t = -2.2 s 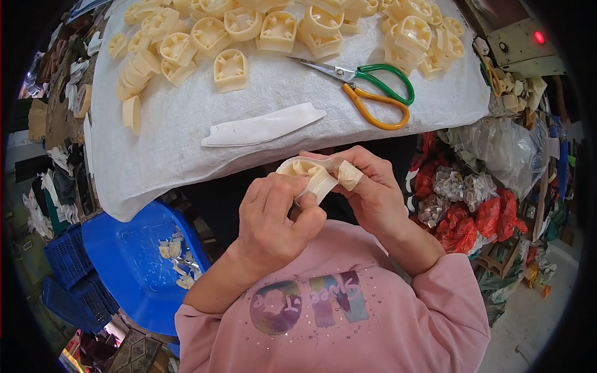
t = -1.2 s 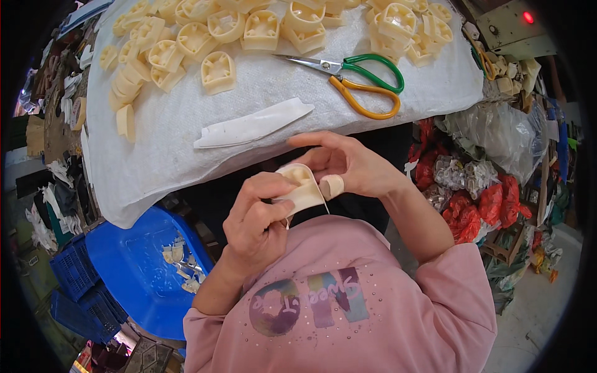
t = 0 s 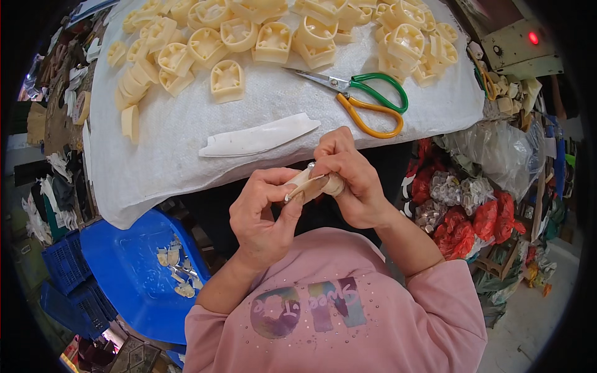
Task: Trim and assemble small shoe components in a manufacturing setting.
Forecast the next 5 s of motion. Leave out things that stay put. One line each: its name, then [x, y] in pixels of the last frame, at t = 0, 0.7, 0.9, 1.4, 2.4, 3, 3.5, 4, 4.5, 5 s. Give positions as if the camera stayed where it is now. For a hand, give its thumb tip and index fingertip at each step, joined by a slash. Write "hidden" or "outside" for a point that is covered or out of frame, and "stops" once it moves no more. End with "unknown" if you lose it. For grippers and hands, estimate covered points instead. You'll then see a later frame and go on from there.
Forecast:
cream plastic heel with silver wrap: [306, 186] [309, 189] [311, 196] [306, 193] [296, 190] [310, 200] [282, 180] [294, 189] [295, 182] [286, 172]
left hand: [304, 199]/[291, 192] [301, 191]/[290, 187] [306, 198]/[294, 189] [295, 186]/[287, 174] [286, 183]/[296, 147] [275, 183]/[294, 137] [259, 163]/[270, 129] [272, 167]/[284, 155] [280, 170]/[278, 138] [256, 161]/[271, 139]
right hand: [325, 182]/[313, 176] [322, 184]/[321, 171] [321, 190]/[325, 182] [331, 167]/[323, 159] [302, 213]/[307, 140] [299, 179]/[289, 178] [300, 184]/[282, 147] [293, 177]/[291, 161] [299, 171]/[282, 154] [304, 162]/[282, 143]

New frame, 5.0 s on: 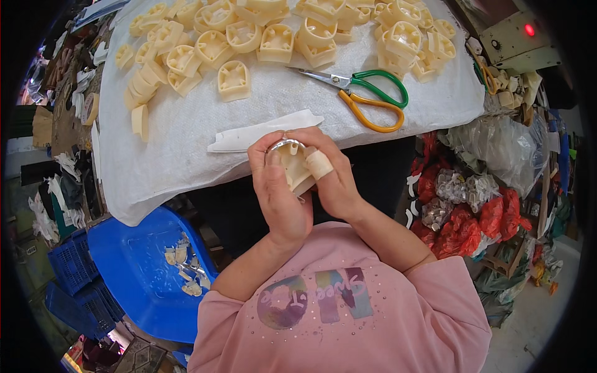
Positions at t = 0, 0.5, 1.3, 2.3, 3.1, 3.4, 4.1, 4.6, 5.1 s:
cream plastic heel with silver wrap: [292, 165] [295, 164] [284, 151] [305, 169] [299, 152] [297, 153] [266, 165] [260, 168] [266, 170]
scissors with green and yellow handles: [345, 85] [345, 85] [345, 85] [345, 85] [345, 85] [345, 85] [347, 84] [359, 183] [334, 200]
left hand: [263, 154]/[277, 133] [268, 150]/[284, 132] [295, 165]/[270, 120] [321, 184]/[291, 155] [306, 160]/[283, 132] [312, 162]/[287, 131] [275, 194]/[255, 129] [271, 191]/[240, 147] [275, 190]/[247, 154]
right hand: [309, 155]/[287, 137] [307, 151]/[295, 135] [313, 145]/[308, 108] [319, 144]/[304, 149] [307, 151]/[304, 118] [306, 148]/[300, 119] [385, 112]/[367, 82] [359, 211]/[349, 170] [348, 234]/[326, 195]

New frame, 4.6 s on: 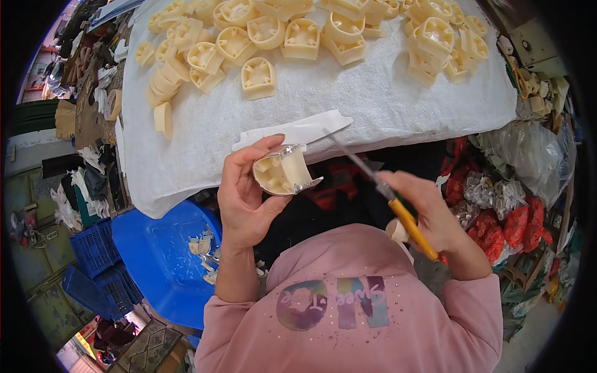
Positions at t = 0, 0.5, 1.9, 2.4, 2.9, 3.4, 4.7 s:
cream plastic heel with silver wrap: [284, 171] [289, 172] [294, 177] [295, 171] [342, 119] [356, 112] [347, 109]
scissors with green and yellow handles: [384, 190] [359, 205] [389, 193] [412, 174] [453, 112] [459, 116] [441, 86]
left hand: [294, 194]/[263, 149] [299, 192]/[271, 156] [299, 201]/[289, 152] [302, 196]/[289, 145] [337, 140]/[333, 98] [347, 132]/[351, 93] [345, 132]/[345, 92]
right hand: [383, 219]/[374, 176] [370, 240]/[350, 199] [413, 202]/[391, 172] [421, 192]/[418, 159] [470, 153]/[442, 116] [456, 146]/[444, 95] [425, 90]/[432, 60]

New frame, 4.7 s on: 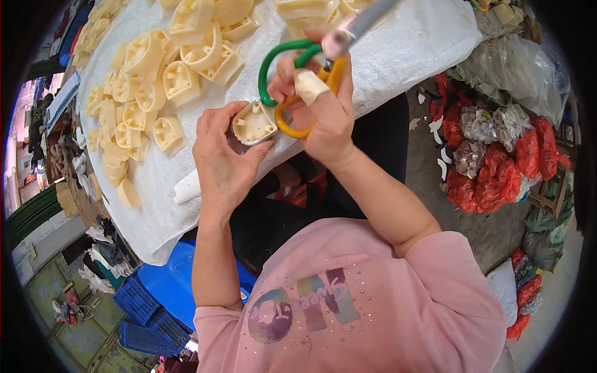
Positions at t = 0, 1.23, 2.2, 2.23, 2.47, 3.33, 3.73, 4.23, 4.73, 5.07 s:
cream plastic heel with silver wrap: [254, 123] [199, 122] [252, 130] [253, 129] [255, 128] [257, 128] [256, 128] [252, 130] [253, 130] [247, 135]
scissors with green and yellow handles: [332, 48] [276, 57] [301, 63] [313, 61] [343, 79] [301, 45] [294, 37] [274, 49] [220, 69] [223, 87]
left hand: [264, 145]/[243, 109] [215, 143]/[188, 109] [263, 146]/[234, 120] [263, 147]/[234, 121] [265, 147]/[237, 122] [267, 144]/[240, 121] [266, 143]/[238, 120] [269, 145]/[206, 105] [271, 142]/[207, 106] [270, 143]/[188, 107]
right hand: [304, 70]/[304, 24] [279, 100]/[265, 37] [310, 93]/[310, 41] [308, 89]/[313, 36] [333, 99]/[316, 26] [301, 61]/[263, 13] [274, 60]/[250, 21] [261, 66]/[234, 24] [215, 91]/[192, 53] [219, 108]/[199, 70]

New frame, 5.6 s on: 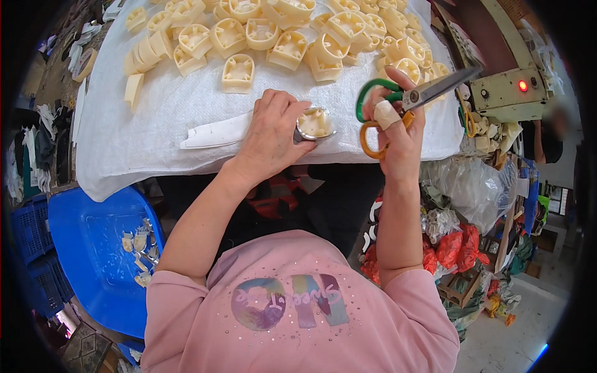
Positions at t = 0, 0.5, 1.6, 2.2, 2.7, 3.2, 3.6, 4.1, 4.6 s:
cream plastic heel with silver wrap: [314, 124] [229, 54] [137, 227] hidden hidden hidden hidden hidden hidden
scissors with green and yellow handles: [408, 100] [346, 115] [339, 113] stops
white-backed silver wrapping strip: [221, 131] [221, 131] [221, 131] [221, 131] [221, 131] [224, 124] [335, 64] [170, 140] [148, 157]
left hand: [305, 142]/[308, 95] [215, 67]/[248, 50] [143, 231]/[126, 224] [172, 200]/[170, 190] [209, 177]/[211, 168] [223, 168]/[225, 158] [245, 157]/[248, 136] [176, 136]/[199, 115] [141, 160]/[159, 135]
right hand: [376, 103]/[381, 71] [347, 131]/[351, 104] [268, 130]/[250, 117] [266, 132]/[265, 127] [260, 145]/[259, 140] [261, 137]/[259, 129] [355, 82]/[348, 73] [207, 149]/[190, 132] [167, 60]/[127, 75]

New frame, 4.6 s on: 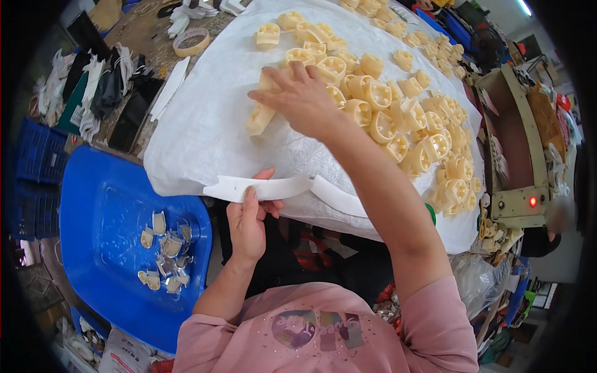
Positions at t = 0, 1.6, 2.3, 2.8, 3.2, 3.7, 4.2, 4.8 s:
white-backed silver wrapping strip: [258, 188] [258, 147] [344, 213] [351, 224] [353, 229] [363, 228] [358, 231] [363, 236]
cream plastic heel: hidden [389, 173] [387, 248] [381, 249] [385, 247] [384, 246] [369, 240] [368, 241]
nested bunch of cream plastic heels: [280, 80] [327, 134] stops
left hand: [248, 187]/[268, 171] [242, 143]/[273, 126] [346, 215]/[356, 203] [353, 227]/[370, 214] [356, 232]/[370, 216] [356, 231]/[363, 214] [354, 237]/[356, 225] [357, 243]/[356, 227]
right hand: [295, 102]/[251, 91] [386, 184]/[394, 152] [383, 248]/[407, 235] [383, 245]/[404, 242] [383, 243]/[408, 240] [378, 255]/[399, 245] [372, 256]/[372, 250] [366, 258]/[368, 250]

